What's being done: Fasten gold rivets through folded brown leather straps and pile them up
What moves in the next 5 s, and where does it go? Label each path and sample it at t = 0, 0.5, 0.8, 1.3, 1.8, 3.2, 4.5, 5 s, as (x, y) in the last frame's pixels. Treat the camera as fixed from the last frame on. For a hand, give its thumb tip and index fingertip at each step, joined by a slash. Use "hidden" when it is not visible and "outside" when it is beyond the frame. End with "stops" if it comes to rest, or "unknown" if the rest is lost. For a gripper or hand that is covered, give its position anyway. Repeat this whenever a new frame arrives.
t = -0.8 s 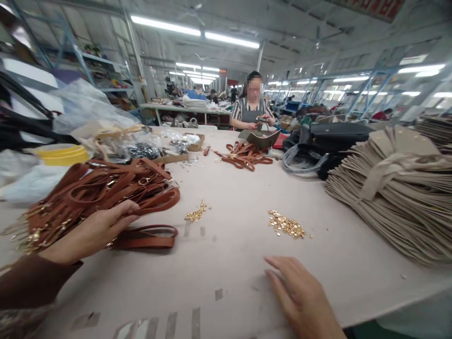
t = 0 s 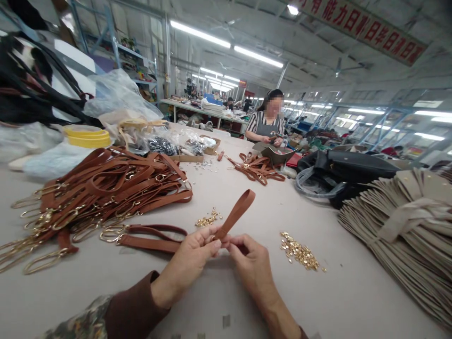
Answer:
brown leather loop strap with gold clasp: (234, 216) (247, 240) (249, 245) (253, 246) (249, 246) (255, 251) hidden outside
left hand: (226, 242)/(229, 230) (236, 266)/(247, 258) (234, 272)/(249, 264) (240, 275)/(252, 268) (235, 258)/(238, 249) (235, 272)/(247, 270) (221, 277)/(227, 267) unknown
right hand: (229, 243)/(226, 247) (236, 265)/(234, 266) (234, 273)/(233, 273) (236, 270)/(244, 274) (295, 261)/(289, 260) (245, 277)/(241, 273) unknown

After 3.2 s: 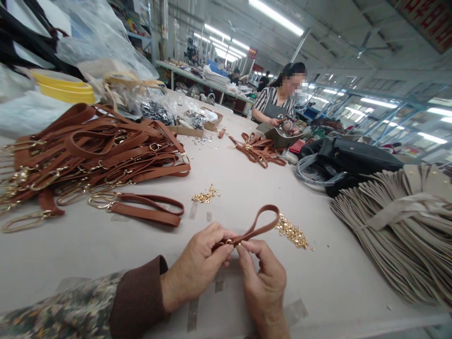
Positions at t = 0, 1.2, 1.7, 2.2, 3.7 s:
brown leather loop strap with gold clasp: (254, 228) hidden outside hidden hidden
brown leather loop strap with gold clasp: (147, 201) (147, 201) (147, 201) (202, 162) (244, 223)
left hand: (232, 246)/(244, 245) (219, 250)/(225, 241) unknown

